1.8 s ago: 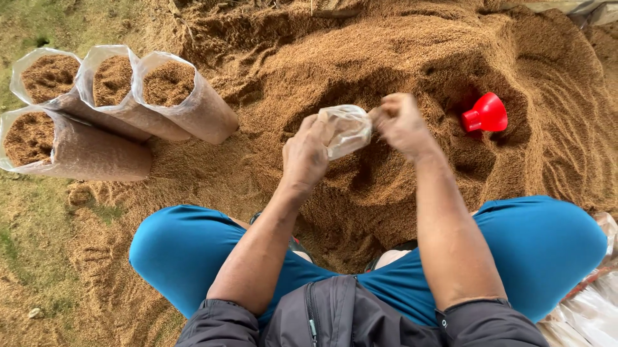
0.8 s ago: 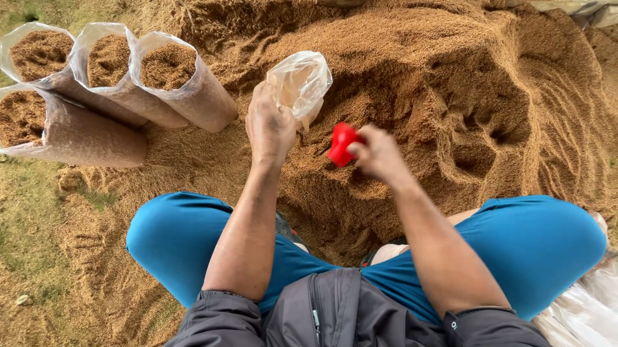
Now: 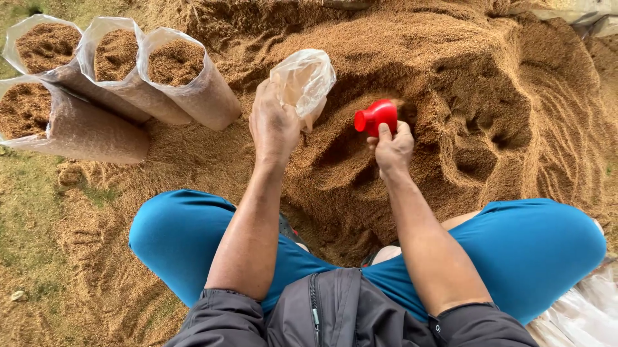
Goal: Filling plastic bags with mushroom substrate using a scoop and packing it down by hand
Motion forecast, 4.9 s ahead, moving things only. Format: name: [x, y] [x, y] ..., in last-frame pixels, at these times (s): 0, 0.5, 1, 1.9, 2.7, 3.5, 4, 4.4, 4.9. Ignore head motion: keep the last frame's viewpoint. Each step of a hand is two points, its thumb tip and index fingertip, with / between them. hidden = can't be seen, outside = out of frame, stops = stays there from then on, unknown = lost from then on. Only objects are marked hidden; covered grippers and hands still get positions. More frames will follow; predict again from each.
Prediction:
clear plastic bag: [304, 85] [282, 74] [265, 60] [267, 64] [319, 90] [338, 96] [343, 99] [348, 103] [341, 105]
red plastic funnel scoop: [377, 118] [350, 121] [312, 89] [331, 114] [348, 138] [376, 116] [368, 109] [359, 121] [348, 134]
left hand: [282, 108]/[279, 79] [263, 104]/[259, 73] [247, 96]/[228, 57] [249, 96]/[232, 56] [289, 85]/[293, 77] [327, 117]/[317, 86] [333, 125]/[330, 91] [332, 127]/[333, 89] [331, 130]/[340, 88]
right hand: [383, 124]/[383, 122] [353, 128]/[355, 125] [321, 97]/[320, 95] [336, 122]/[336, 117] [356, 139]/[357, 138] [378, 132]/[377, 136] [376, 129]/[379, 127] [376, 133]/[373, 132] [357, 128]/[356, 119]

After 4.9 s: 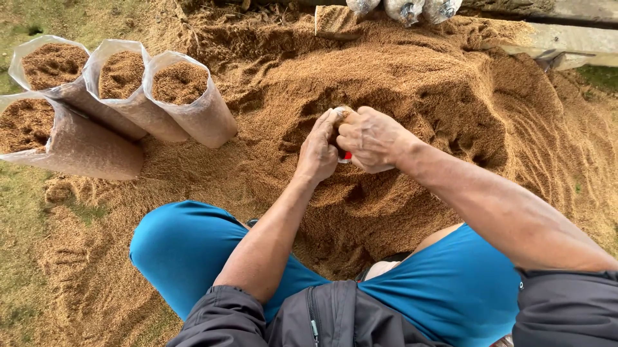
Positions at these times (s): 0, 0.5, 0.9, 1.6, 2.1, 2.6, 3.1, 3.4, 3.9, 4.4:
clear plastic bag: [338, 125] [335, 129] [331, 122] [337, 119] [338, 120] [342, 125] [340, 131] [334, 138] [331, 126] [329, 115]
red plastic funnel scoop: [347, 151] [348, 139] [368, 121] [357, 170] [372, 151] [381, 127] [350, 140] [341, 143] [347, 134] [380, 121]
left hand: [328, 149]/[337, 110] [323, 143]/[330, 112] [317, 135]/[318, 111] [317, 135]/[313, 109] [323, 135]/[324, 108] [330, 137]/[328, 108] [334, 139]/[338, 105] [327, 140]/[336, 109] [321, 144]/[335, 119] [305, 126]/[311, 95]
right hand: [353, 147]/[351, 138] [358, 124]/[352, 121] [395, 113]/[384, 118] [366, 165]/[364, 167] [371, 162]/[371, 165] [382, 146]/[385, 144] [361, 146]/[361, 141] [352, 129]/[347, 129] [357, 113]/[355, 117] [401, 125]/[387, 122]

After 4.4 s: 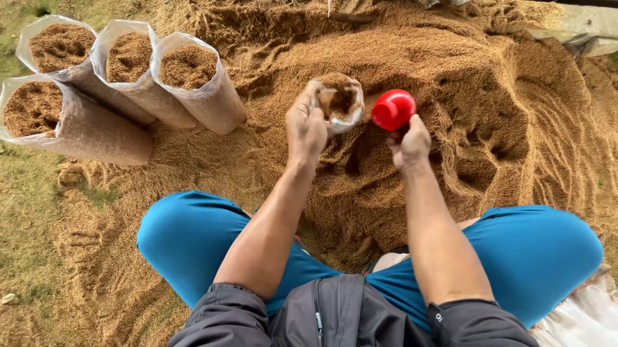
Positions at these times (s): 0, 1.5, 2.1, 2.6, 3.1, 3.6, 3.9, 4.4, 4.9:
clear plastic bag: [338, 102] [347, 109] [340, 112] [333, 116] [343, 115] [341, 115] [342, 116] [345, 112] [345, 117]
red plastic funnel scoop: [393, 110] [396, 114] [349, 132] [350, 112] [465, 88] [523, 148] stops
left hand: [313, 114]/[320, 81] [329, 126]/[332, 93] [328, 128]/[334, 99] [324, 132]/[334, 100] [323, 131]/[330, 105] [325, 128]/[327, 105] [323, 129]/[326, 104] [326, 130]/[313, 104] [325, 128]/[331, 119]
right hand: [414, 114]/[399, 111] [400, 130]/[398, 130] [361, 117]/[353, 115] [372, 97]/[360, 100] [482, 97]/[469, 94] [450, 105]/[447, 107] [359, 120]/[360, 118] [368, 112]/[376, 108] [364, 107]/[365, 96]

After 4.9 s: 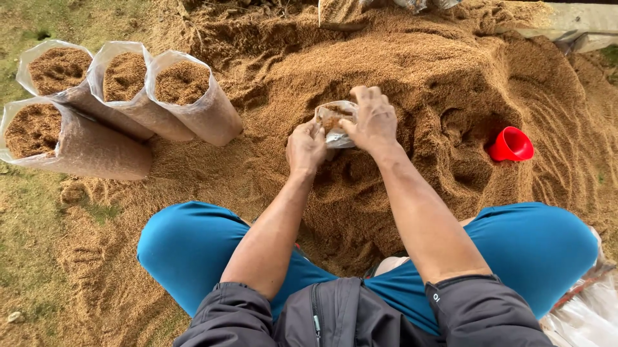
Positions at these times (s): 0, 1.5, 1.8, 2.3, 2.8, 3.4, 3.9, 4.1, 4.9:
clear plastic bag: [336, 123] [337, 120] [334, 124] [339, 126] [345, 126] [341, 131] [339, 129] [339, 127] [328, 114]
red plastic funnel scoop: [511, 146] [511, 146] [511, 146] [511, 146] [511, 146] [511, 146] [511, 146] [511, 146] [458, 105]
left hand: [317, 135]/[323, 126] [316, 111]/[309, 100] [318, 132]/[308, 121] [317, 133]/[321, 124] [317, 126]/[323, 120] [312, 124]/[325, 122] [322, 122]/[298, 109] [329, 122]/[292, 105] [347, 106]/[312, 93]
right hand: [354, 113]/[354, 102] [330, 138]/[335, 140] [347, 149]/[343, 149] [342, 130]/[337, 126] [334, 134]/[333, 140] [318, 124]/[313, 127] [381, 94]/[376, 103] [483, 121]/[504, 121] [473, 123]/[477, 123]

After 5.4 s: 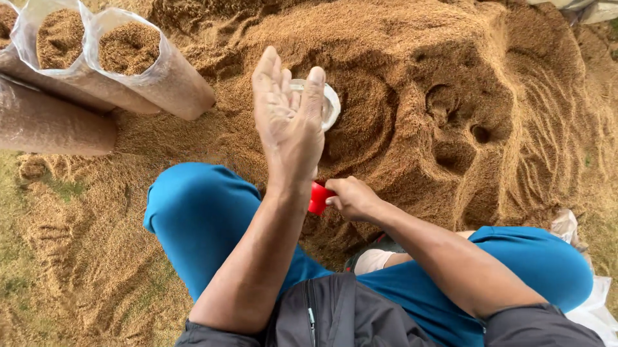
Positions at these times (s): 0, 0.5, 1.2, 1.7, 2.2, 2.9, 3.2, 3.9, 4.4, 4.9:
clear plastic bag: [319, 104] [319, 104] [304, 115] [311, 115] [307, 107] [307, 114] [306, 111] [304, 108] [312, 103] [322, 108]
red plastic funnel scoop: [320, 199] [336, 153] [361, 128] [352, 138] [321, 129] [308, 115] [328, 98] [469, 112] stops
left hand: [320, 81]/[270, 51] [251, 88]/[220, 69] [297, 135]/[284, 142] [309, 133]/[303, 134] [308, 134]/[304, 135] [305, 133]/[299, 135] [305, 126]/[285, 128] [285, 109]/[276, 100] [288, 114]/[290, 100] [300, 112]/[282, 93]
right hand: [335, 200]/[330, 200] [353, 160]/[354, 163] [364, 147]/[364, 147] [366, 153]/[363, 153] [353, 130]/[346, 129] [333, 87]/[318, 95] [362, 87]/[350, 85] [400, 114]/[403, 97] [320, 140]/[317, 130] [324, 126]/[321, 133]

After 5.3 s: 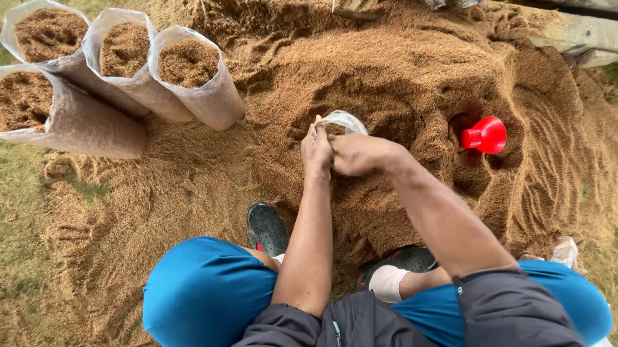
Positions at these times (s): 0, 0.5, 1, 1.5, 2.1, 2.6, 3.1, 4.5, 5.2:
clear plastic bag: [342, 131] [348, 133] [346, 134] [350, 135] [351, 139] [347, 141] [349, 139] [342, 134] [339, 138]
red plastic funnel scoop: [485, 136] [485, 136] [485, 136] [485, 136] [485, 136] [485, 136] [485, 136] [484, 126] [379, 131]
left hand: [325, 127]/[323, 119] [324, 128]/[324, 118] [325, 129]/[323, 119] [325, 129]/[324, 120] [333, 135]/[331, 127] [325, 134]/[327, 125] [328, 135]/[326, 127] [359, 152]/[360, 149] [339, 165]/[336, 153]
right hand: [347, 166]/[346, 172] [338, 151]/[341, 156] [330, 137]/[328, 144] [332, 136]/[342, 146] [335, 148]/[339, 156] [332, 149]/[337, 157] [326, 132]/[335, 145] [481, 138]/[489, 133] [378, 138]/[381, 135]

